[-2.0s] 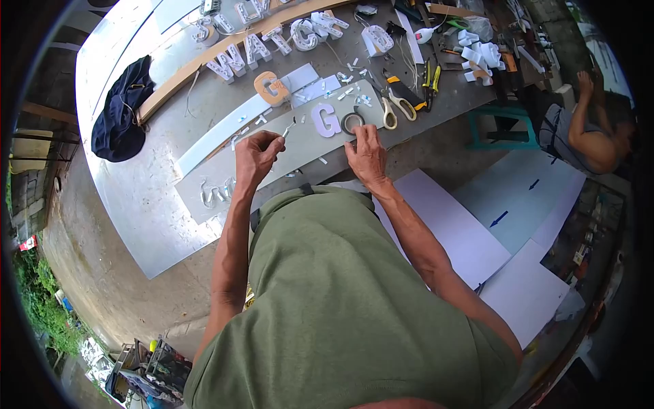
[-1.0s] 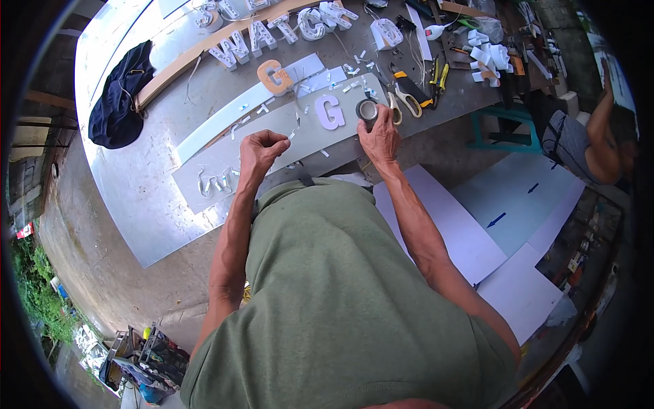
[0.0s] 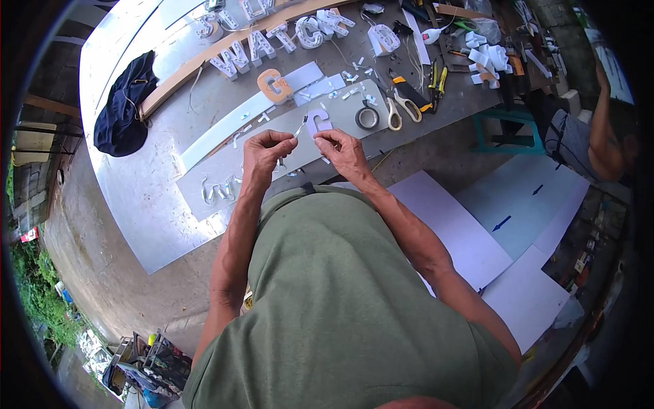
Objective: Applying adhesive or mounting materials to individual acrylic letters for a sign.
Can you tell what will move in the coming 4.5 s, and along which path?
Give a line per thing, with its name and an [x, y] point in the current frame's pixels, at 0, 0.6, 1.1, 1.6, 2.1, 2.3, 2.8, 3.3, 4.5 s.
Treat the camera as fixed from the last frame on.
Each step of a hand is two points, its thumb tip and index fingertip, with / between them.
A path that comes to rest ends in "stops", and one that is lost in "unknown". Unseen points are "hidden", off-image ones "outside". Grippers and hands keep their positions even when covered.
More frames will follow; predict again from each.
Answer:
left hand: [295, 143]/[292, 140] [306, 140]/[307, 143] [300, 137]/[302, 141] [298, 137]/[301, 140] [294, 137]/[298, 138] [292, 133]/[296, 136] [294, 134]/[298, 138] [296, 131]/[299, 135] [307, 131]/[306, 132]
right hand: [316, 144]/[316, 134] [307, 134]/[308, 135] [301, 130]/[303, 134] [300, 130]/[303, 136] [300, 130]/[301, 136] [301, 126]/[300, 129] [299, 129]/[299, 133] [301, 123]/[300, 130] [313, 126]/[311, 128]

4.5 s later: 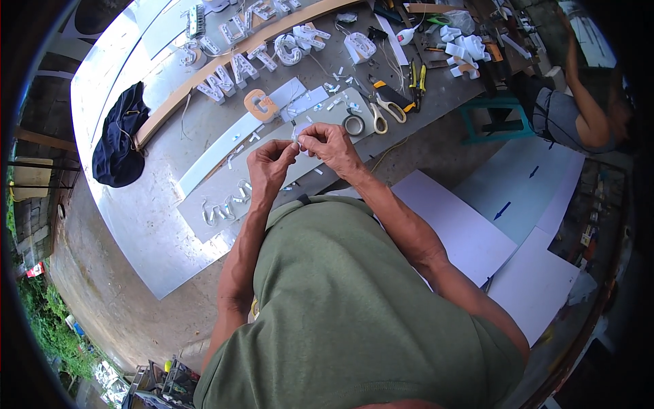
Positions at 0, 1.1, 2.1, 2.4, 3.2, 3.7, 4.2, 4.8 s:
short LED strip with wires: [296, 140] [284, 133] [286, 140] [287, 140] [288, 142] [295, 145] [300, 146] [310, 124]
left hand: [296, 145]/[296, 146] [282, 139]/[287, 143] [287, 144]/[287, 150] [286, 145]/[286, 150] [288, 147]/[287, 152] [292, 154]/[288, 152] [294, 154]/[291, 151] [300, 128]/[301, 124]
right hand: [301, 139]/[300, 141] [305, 130]/[303, 134] [556, 165]/[553, 144] unknown

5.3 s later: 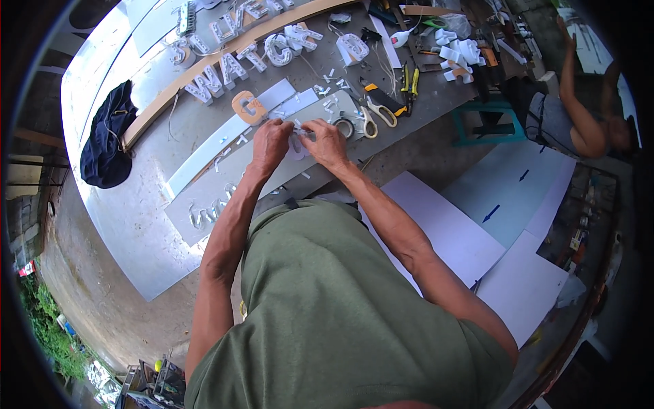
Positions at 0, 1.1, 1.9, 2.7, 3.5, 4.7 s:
short LED strip with wires: [298, 130] [287, 139] [296, 131] [296, 134] [289, 141] [292, 140]
left hand: [287, 133]/[290, 131] [285, 158]/[278, 132] [290, 139]/[290, 127] [289, 144]/[285, 133] [287, 147]/[284, 134] [284, 143]/[286, 138]

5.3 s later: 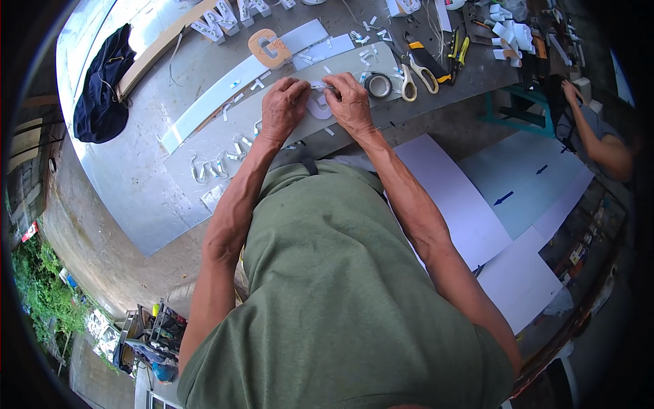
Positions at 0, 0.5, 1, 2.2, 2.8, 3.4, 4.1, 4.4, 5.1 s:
left hand: [308, 91]/[307, 86] [308, 90]/[308, 86] [309, 90]/[309, 86] [309, 94]/[307, 83] [306, 93]/[307, 84] [307, 91]/[307, 84] [308, 99]/[311, 71] stops

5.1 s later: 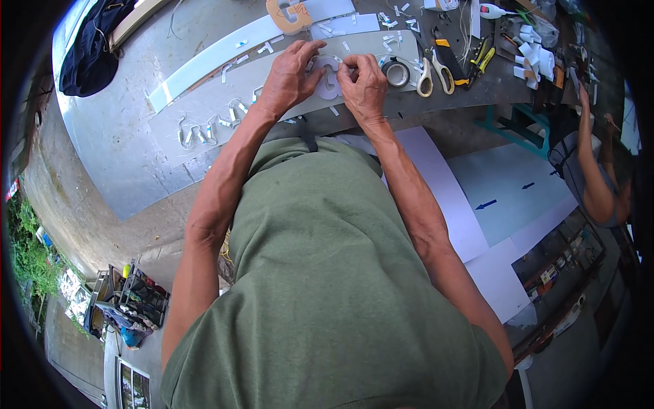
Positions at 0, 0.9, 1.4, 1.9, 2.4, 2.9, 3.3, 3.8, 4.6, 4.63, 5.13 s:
left hand: [321, 70]/[325, 44] [325, 66]/[330, 53] [329, 62]/[331, 57] [329, 62]/[331, 58] [329, 61]/[331, 57] stops

